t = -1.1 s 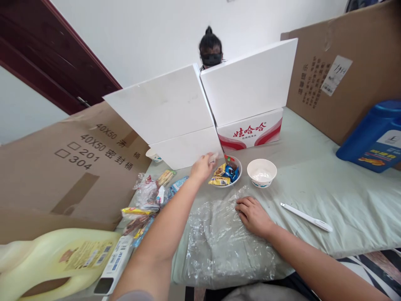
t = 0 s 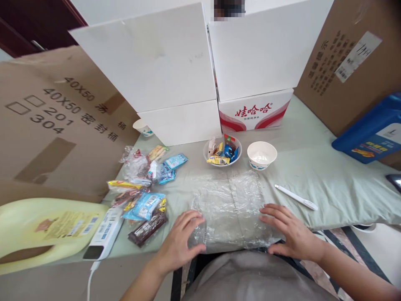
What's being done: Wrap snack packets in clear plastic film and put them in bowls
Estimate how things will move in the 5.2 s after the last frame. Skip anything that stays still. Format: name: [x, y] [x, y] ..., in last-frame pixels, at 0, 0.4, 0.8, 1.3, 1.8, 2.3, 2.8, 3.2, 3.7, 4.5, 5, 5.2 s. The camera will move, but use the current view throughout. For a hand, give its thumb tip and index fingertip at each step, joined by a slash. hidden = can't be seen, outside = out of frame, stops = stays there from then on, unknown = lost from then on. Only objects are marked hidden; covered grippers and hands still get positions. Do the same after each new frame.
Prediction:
clear plastic film sheet: [229, 211] [229, 234] [219, 167] [231, 212] [227, 204] [225, 205] [226, 208] [227, 207] [228, 206] [223, 205] [235, 218] [246, 219]
left hand: [202, 240]/[205, 221] [192, 235]/[194, 239] [165, 193]/[168, 189] [201, 240]/[203, 243] [195, 201]/[194, 196] [187, 200]/[185, 195] [228, 220]/[222, 196] [206, 229]/[205, 215] [191, 237]/[197, 238] [224, 215]/[221, 196] [220, 219]/[217, 208] [232, 210]/[233, 198]
right hand: [269, 247]/[259, 219] [267, 230]/[265, 234] [287, 189]/[284, 189] [278, 240]/[275, 243] [259, 196]/[257, 184] [256, 192]/[258, 183] [237, 220]/[233, 192] [254, 230]/[249, 207] [266, 218]/[260, 217] [230, 221]/[225, 197] [267, 237]/[256, 226] [276, 248]/[261, 246]

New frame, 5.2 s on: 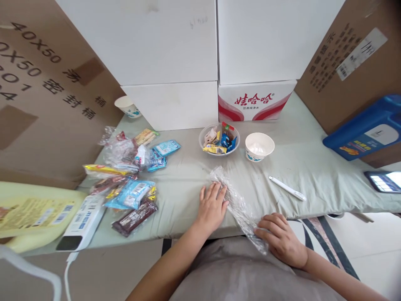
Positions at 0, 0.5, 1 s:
clear plastic film sheet: [239, 209] [221, 193] [221, 193]
left hand: [226, 200]/[228, 188] [226, 222]/[214, 197] [214, 194]/[219, 193]
right hand: [268, 235]/[254, 233] [232, 188]/[225, 178] [222, 180]/[219, 169]

